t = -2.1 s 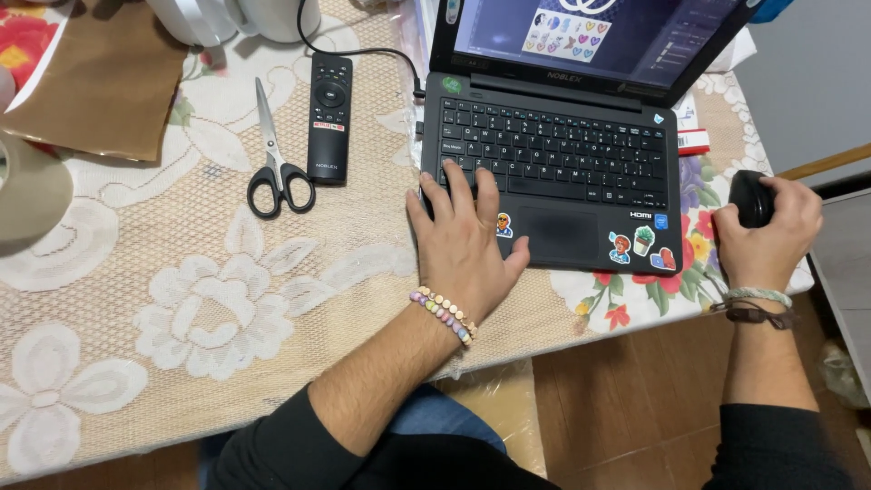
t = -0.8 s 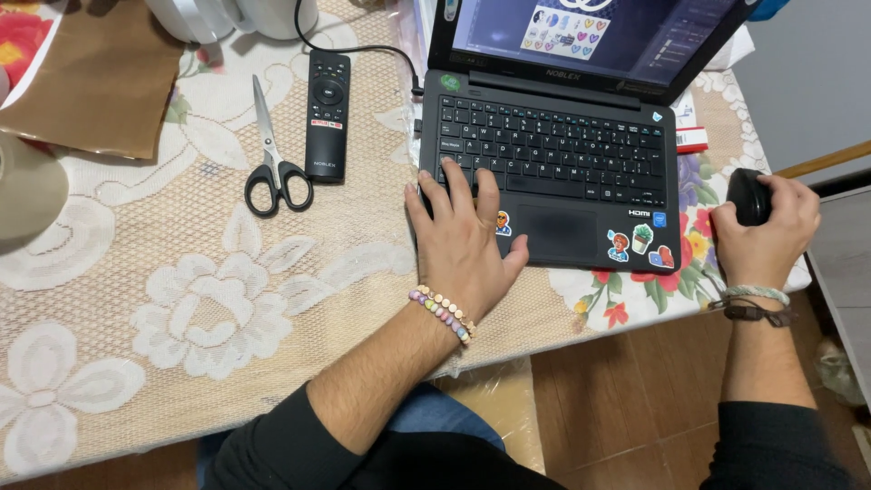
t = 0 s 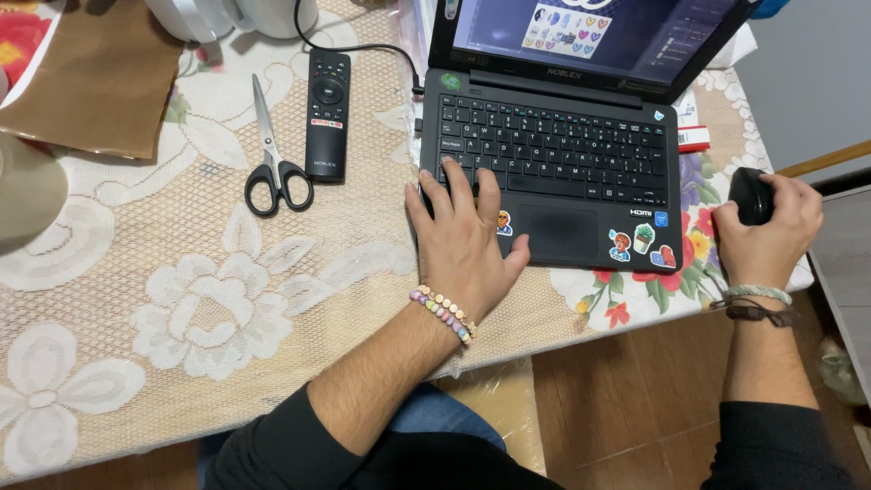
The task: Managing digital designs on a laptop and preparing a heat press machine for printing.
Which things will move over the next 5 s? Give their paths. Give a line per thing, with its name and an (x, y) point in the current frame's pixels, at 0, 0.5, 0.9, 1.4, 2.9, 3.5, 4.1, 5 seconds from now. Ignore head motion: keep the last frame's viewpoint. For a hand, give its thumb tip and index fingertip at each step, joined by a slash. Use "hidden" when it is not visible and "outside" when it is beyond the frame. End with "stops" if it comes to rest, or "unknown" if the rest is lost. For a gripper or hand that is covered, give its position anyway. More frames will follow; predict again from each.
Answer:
left hand: (523, 240)/(481, 172) (523, 239)/(482, 173) (522, 239)/(480, 174) (523, 238)/(479, 174) (538, 258)/(487, 184) (538, 259)/(486, 184) (538, 258)/(480, 192) (552, 272)/(493, 180)

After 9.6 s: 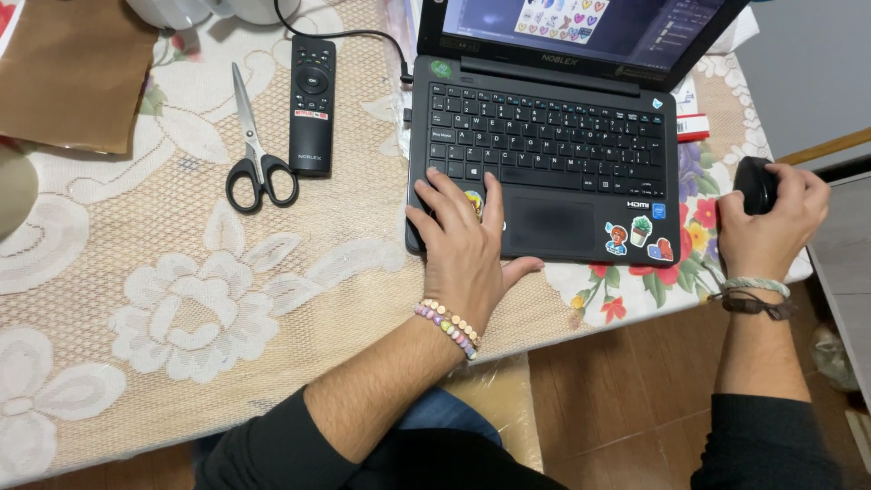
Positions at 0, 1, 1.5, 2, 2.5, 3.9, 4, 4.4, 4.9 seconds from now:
black computer mouse: (755, 185) (760, 185) (783, 199) (783, 199) (783, 199) (763, 187) stops
left hand: (544, 267)/(487, 173) (540, 264)/(468, 198) (531, 268)/(469, 203) (526, 268)/(468, 200) (528, 269)/(467, 200) (514, 224)/(464, 165) stops
right hand: (741, 197)/(766, 171) (740, 195)/(778, 171) (588, 186)/(585, 177) (539, 182)/(528, 129) (618, 141)/(635, 91) (741, 193)/(769, 170) stops

